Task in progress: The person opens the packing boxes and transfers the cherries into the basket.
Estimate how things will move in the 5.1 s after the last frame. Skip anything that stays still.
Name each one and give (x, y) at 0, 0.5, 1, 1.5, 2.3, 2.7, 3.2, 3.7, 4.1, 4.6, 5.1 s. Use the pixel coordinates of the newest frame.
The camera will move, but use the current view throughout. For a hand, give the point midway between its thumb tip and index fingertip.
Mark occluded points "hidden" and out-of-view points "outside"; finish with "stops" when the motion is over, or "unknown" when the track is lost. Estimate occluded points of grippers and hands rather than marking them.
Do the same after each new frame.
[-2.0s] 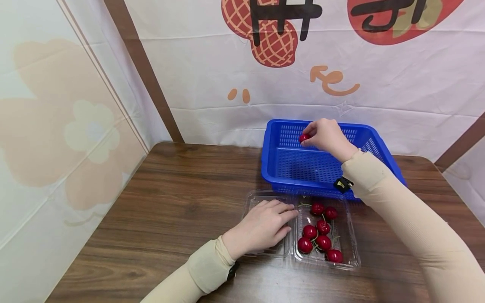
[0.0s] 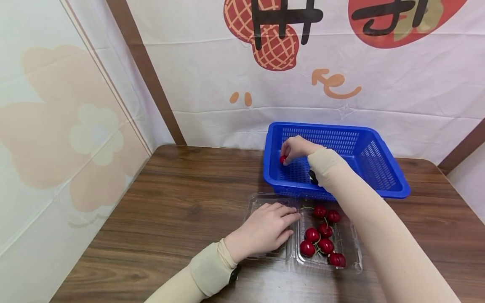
right hand: (273, 160) (270, 164) (270, 164) (270, 163) (284, 155) (290, 154) (295, 155) (302, 160) (307, 165) (312, 178) (317, 191)

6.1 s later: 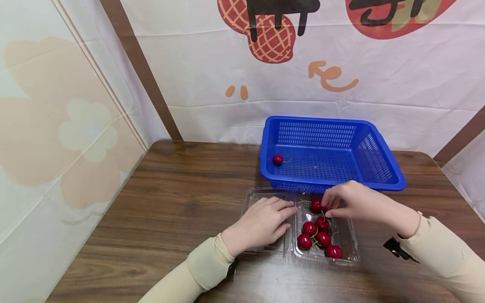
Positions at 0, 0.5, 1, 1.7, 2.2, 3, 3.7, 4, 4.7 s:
red cherry: (324, 224) (324, 224) (324, 224) (318, 223) (316, 223) (317, 220) (324, 206) (328, 198) (330, 180)
right hand: (314, 212) (313, 219) (311, 223) (307, 225) (305, 225) (306, 223) (312, 210) (315, 201) (318, 184)

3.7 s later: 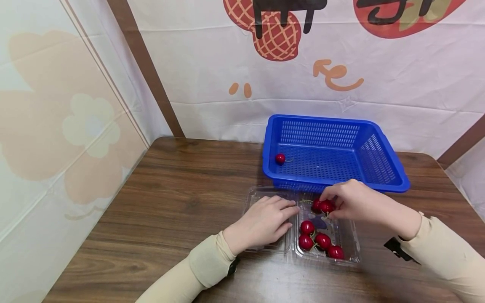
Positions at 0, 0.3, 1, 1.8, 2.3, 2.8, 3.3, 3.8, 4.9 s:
red cherry: (327, 206) (331, 198) (334, 180) (325, 160) (321, 153) (314, 148) (308, 147) (303, 146) (299, 155)
right hand: (315, 210) (318, 201) (321, 184) (313, 164) (309, 158) (303, 152) (297, 151) (293, 150) (290, 156)

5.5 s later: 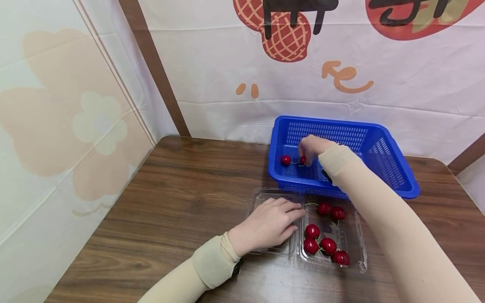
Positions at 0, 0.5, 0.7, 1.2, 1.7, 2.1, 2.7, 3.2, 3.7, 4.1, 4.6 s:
right hand: (294, 162) (289, 163) (288, 163) (286, 162) (285, 162) (287, 162) (288, 160) (292, 156) (298, 153) (300, 154) (309, 154)

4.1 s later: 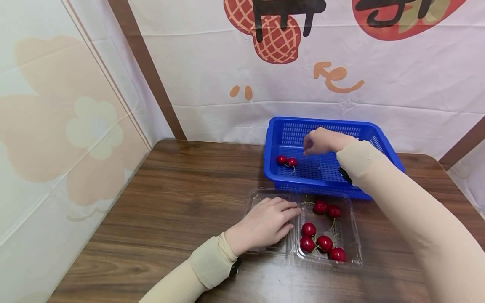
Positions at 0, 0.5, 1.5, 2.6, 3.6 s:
right hand: (295, 154) (302, 154) (312, 161) (319, 186) (305, 217)

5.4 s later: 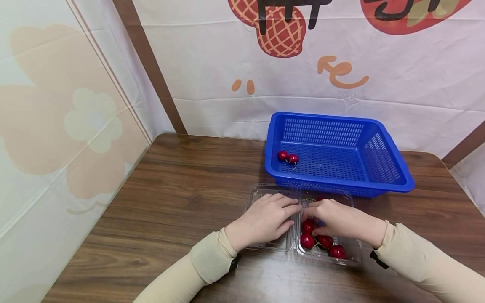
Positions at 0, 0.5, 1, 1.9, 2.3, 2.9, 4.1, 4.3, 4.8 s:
red cherry: (308, 226) (312, 222) (317, 217) (320, 210) (321, 204) (324, 190) (318, 162) (315, 159) (312, 154)
right hand: (298, 228) (301, 223) (304, 220) (307, 213) (309, 207) (311, 192) (306, 167) (304, 163) (301, 157)

